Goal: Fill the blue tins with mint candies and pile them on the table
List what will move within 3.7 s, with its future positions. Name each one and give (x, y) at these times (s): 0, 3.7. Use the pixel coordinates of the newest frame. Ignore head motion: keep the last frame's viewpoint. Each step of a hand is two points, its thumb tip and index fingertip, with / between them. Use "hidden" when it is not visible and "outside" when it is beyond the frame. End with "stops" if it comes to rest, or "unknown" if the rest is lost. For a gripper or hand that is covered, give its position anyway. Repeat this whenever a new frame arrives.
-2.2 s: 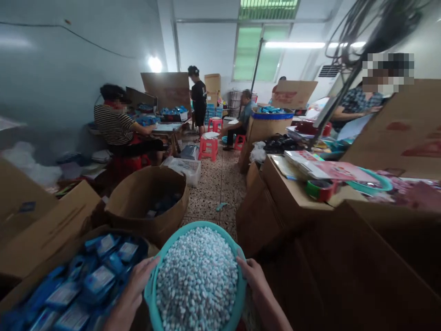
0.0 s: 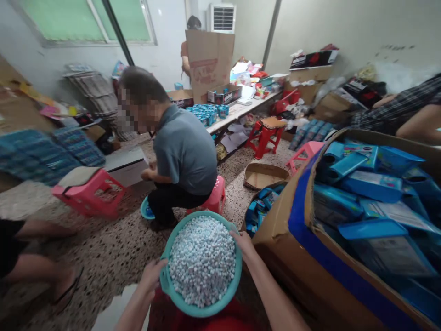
teal basket of mint candies: (202, 262) (238, 99)
left hand: (170, 260)/(168, 261) (228, 104)/(228, 105)

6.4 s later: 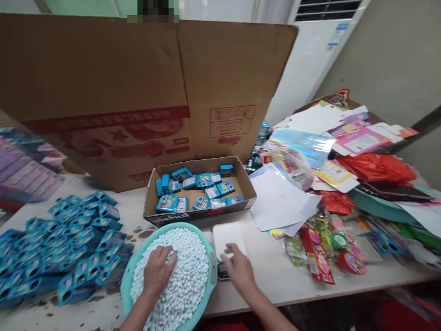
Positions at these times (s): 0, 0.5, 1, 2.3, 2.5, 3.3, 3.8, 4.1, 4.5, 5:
blue mint tin: (218, 203) (218, 203) (215, 192) (179, 261) (178, 261) (178, 261) (180, 261) (198, 259) (220, 241) (200, 259)
left hand: (170, 257)/(175, 255) (172, 252)/(173, 254) (165, 248)/(166, 253) (154, 232)/(156, 243) (154, 232)/(157, 244) (157, 236)/(160, 243) (161, 240)/(165, 243) (176, 246)/(175, 244) (188, 257)/(186, 255) (169, 244)/(169, 254)
right hand: (223, 254)/(223, 246) (208, 198)/(210, 195) (209, 194)/(212, 188) (172, 269)/(173, 255) (171, 270)/(173, 256) (169, 269)/(172, 255) (171, 270)/(175, 253) (190, 264)/(196, 249) (212, 245)/(220, 232) (192, 266)/(200, 250)

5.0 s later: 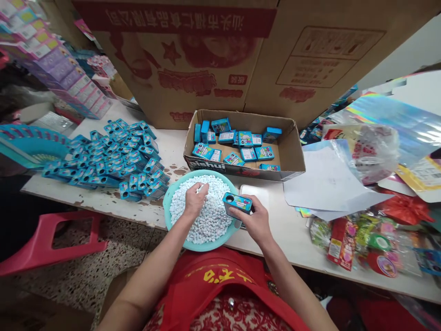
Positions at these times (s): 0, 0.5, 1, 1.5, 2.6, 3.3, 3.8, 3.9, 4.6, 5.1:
blue mint tin: (238, 204) (218, 202) (218, 203) (218, 202) (215, 204) (271, 202) (260, 197) stops
blue mint tin: (202, 151) (202, 151) (202, 151) (202, 151) (202, 151) (202, 151) (207, 149) (208, 148) (226, 233) (240, 221)
left hand: (209, 183)/(207, 191) (202, 177)/(201, 183) (208, 172)/(206, 179) (209, 171)/(205, 178) (209, 173)/(206, 179) (211, 191)/(209, 192) unknown
right hand: (231, 207)/(238, 197) (211, 207)/(215, 198) (211, 206)/(215, 196) (213, 207)/(216, 199) (212, 207)/(216, 198) (267, 201)/(274, 196) (268, 199)/(277, 194) (283, 202)/(292, 198) (228, 230)/(225, 212) (238, 221)/(239, 211)

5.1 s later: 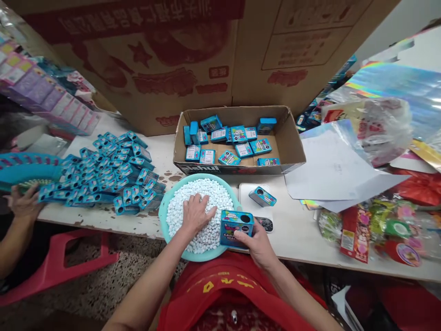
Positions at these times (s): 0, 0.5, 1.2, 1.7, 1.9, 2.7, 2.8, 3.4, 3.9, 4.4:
blue mint tin: (236, 229) (251, 222) (191, 224) (219, 220) (212, 223) (213, 215) (212, 214) (215, 213) (213, 211) (227, 209)
left hand: (213, 206)/(208, 199) (206, 201)/(207, 203) (195, 198)/(193, 197) (189, 192)/(190, 193) (184, 191)/(186, 194) (200, 187)/(199, 191) (200, 186)/(200, 190) (196, 182)/(198, 186) (197, 182)/(199, 185) (191, 183)/(192, 183)
right hand: (234, 230)/(235, 216) (259, 207)/(249, 203) (179, 236)/(196, 204) (211, 231)/(213, 210) (206, 229)/(208, 216) (208, 220)/(211, 209) (208, 221)/(211, 209) (208, 218)/(210, 206) (207, 217)/(209, 205) (222, 215)/(228, 203)

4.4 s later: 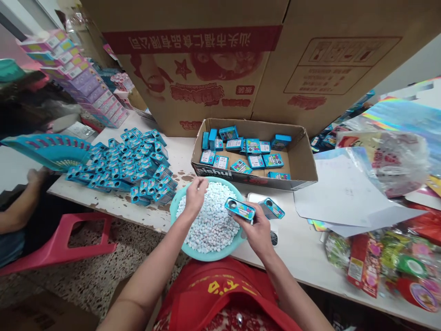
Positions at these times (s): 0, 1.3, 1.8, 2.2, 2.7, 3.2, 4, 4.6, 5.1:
blue mint tin: (240, 211) (222, 213) (221, 213) (220, 210) (222, 209) (222, 212) (226, 210) (228, 216) (319, 242)
left hand: (209, 181)/(209, 182) (207, 183)/(207, 189) (208, 181)/(208, 190) (208, 177)/(208, 187) (212, 179)/(209, 184) (211, 179)/(210, 184) (215, 178)/(215, 179) (210, 179)/(211, 179) (223, 203)/(219, 198)
right hand: (236, 215)/(242, 205) (218, 217)/(222, 208) (217, 216)/(219, 208) (216, 215)/(220, 206) (218, 216)/(221, 206) (220, 217)/(222, 207) (222, 214)/(226, 205) (224, 222)/(231, 211) (312, 236)/(328, 243)

